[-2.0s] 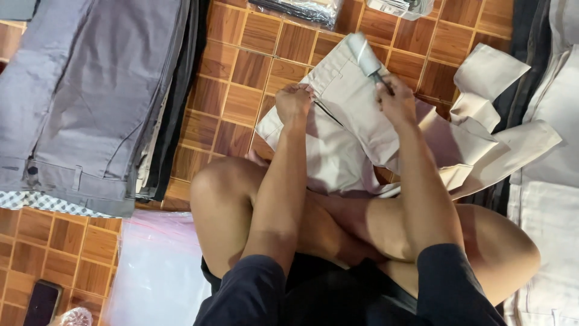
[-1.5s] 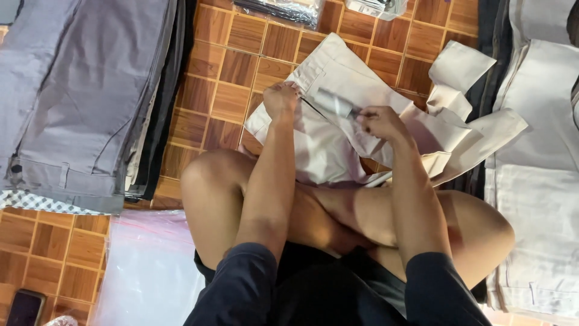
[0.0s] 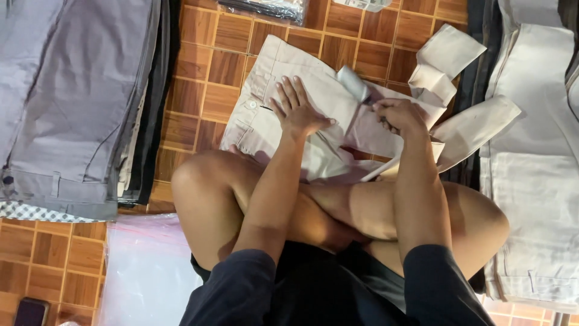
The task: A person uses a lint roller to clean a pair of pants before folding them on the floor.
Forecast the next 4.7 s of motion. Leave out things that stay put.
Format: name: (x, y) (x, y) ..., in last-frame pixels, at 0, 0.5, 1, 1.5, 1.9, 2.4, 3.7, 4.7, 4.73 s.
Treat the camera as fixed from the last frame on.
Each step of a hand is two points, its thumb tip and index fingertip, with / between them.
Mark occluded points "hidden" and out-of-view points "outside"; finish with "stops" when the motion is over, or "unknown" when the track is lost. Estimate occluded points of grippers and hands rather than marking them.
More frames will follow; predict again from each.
lint roller: (359, 91) (395, 62) (320, 66) (351, 60) (449, 46) outside (458, 15) stops
cream pants: (330, 131) (329, 127) (333, 133) (332, 133) (338, 135) (339, 132) (339, 144) (377, 42) (370, 57)
left hand: (331, 123)/(295, 78) (333, 119)/(293, 78) (329, 114)/(294, 84) (334, 117)/(295, 81) (337, 118)/(295, 84) (338, 117)/(297, 84) (323, 115)/(325, 101) (208, 76)/(183, 68) (208, 76)/(183, 68)
right hand: (382, 109)/(379, 106) (393, 87)/(393, 89) (329, 94)/(331, 88) (354, 88)/(360, 81) (430, 72)/(436, 71) outside (361, 159)/(365, 152) outside outside

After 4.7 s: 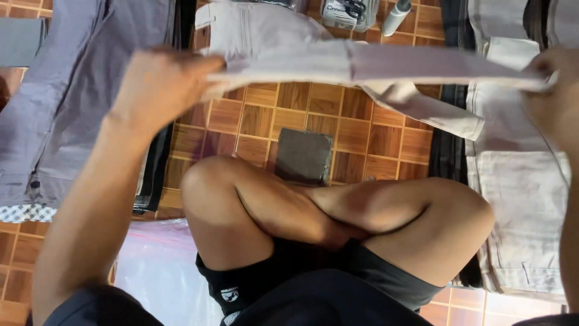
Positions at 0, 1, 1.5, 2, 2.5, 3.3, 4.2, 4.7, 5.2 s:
lint roller: (396, 16) (396, 16) (396, 16) (396, 16) (396, 16) (396, 16) (403, 16) (364, 110) (381, 111)
cream pants: (344, 63) (306, 126) (305, 139) (298, 136) (301, 112) (285, 107) (280, 99) (279, 101) (269, 109)
left hand: (218, 78)/(199, 70) (304, 114)/(291, 108) (313, 126)/(307, 118) (325, 111)/(321, 107) (327, 132)/(322, 108) (330, 132)/(321, 105) (328, 139)/(319, 103) (329, 133)/(317, 101) (322, 132)/(308, 107)
right hand: (529, 92)/(533, 69) (399, 129)/(406, 129) (394, 146)/(398, 132) (399, 129)/(407, 126) (394, 124)/(400, 127) (358, 129)/(359, 108) (416, 19)/(417, 20) (374, 133)/(372, 134) (388, 126)/(383, 131)

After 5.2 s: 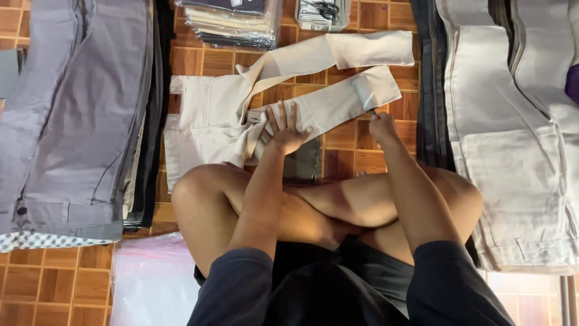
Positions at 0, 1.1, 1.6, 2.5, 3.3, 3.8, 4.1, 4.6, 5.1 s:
lint roller: (366, 98) (391, 96) (373, 91) (346, 108) (361, 103) (341, 114) (391, 94) (418, 97) (405, 66)
left hand: (312, 127)/(296, 104) (312, 129)/(291, 105) (313, 132)/(293, 107) (312, 123)/(287, 102) (314, 128)/(292, 104) (317, 130)/(295, 104) (317, 132)/(297, 105) (318, 133)/(297, 106) (324, 132)/(311, 107)
right hand: (376, 115)/(372, 120) (384, 111)/(377, 116) (378, 109)/(374, 116) (358, 122)/(357, 126) (371, 115)/(368, 120) (354, 120)/(355, 125) (388, 107)/(383, 113) (409, 111)/(412, 112) (396, 113)/(403, 90)

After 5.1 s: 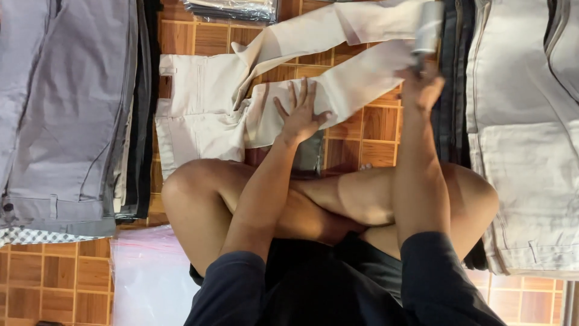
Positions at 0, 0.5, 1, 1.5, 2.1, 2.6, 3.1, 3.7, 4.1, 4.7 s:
lint roller: (425, 38) (384, 71) (399, 45) (369, 73) (391, 75) (384, 61) (365, 83) (388, 88) (322, 109) (340, 106)
cream pants: (260, 95) (278, 101) (278, 83) (280, 82) (281, 78) (281, 80) (281, 79) (282, 78) stops
left hand: (328, 115)/(314, 86) (287, 118)/(273, 103) (293, 104)/(289, 86) (300, 129)/(270, 90) (299, 127)/(270, 89) (302, 126)/(269, 89) stops
right hand: (411, 96)/(420, 66) (388, 87)/(392, 90) (386, 72)/(391, 74) (376, 92)/(370, 98) (388, 94)/(381, 96) (387, 80)/(389, 79) (369, 101)/(368, 102) (381, 105)/(379, 104) (338, 114)/(338, 120) (357, 118)/(357, 121)

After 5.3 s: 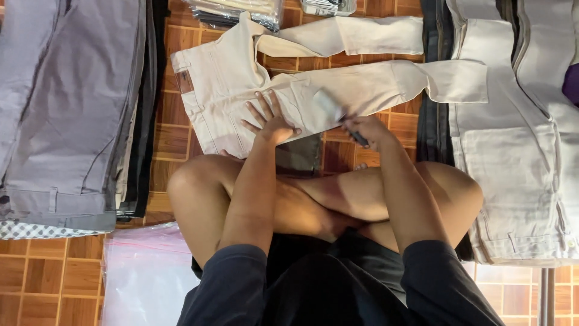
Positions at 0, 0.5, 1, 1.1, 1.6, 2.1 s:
lint roller: (335, 112) (318, 123) (330, 95) (313, 111) (391, 77) (308, 110)
cream pants: (280, 81) (281, 83) (280, 84) (280, 83) (281, 88) (344, 110)
left hand: (298, 128)/(269, 93) (298, 129)/(269, 94) (296, 128)/(268, 94) (296, 128)/(268, 94) (322, 112)/(304, 89) (376, 173)/(378, 167)
right hand: (350, 124)/(350, 126) (335, 128)/(333, 127) (344, 107)/(343, 111) (330, 115)/(330, 117) (389, 93)/(383, 97) (320, 115)/(321, 120)

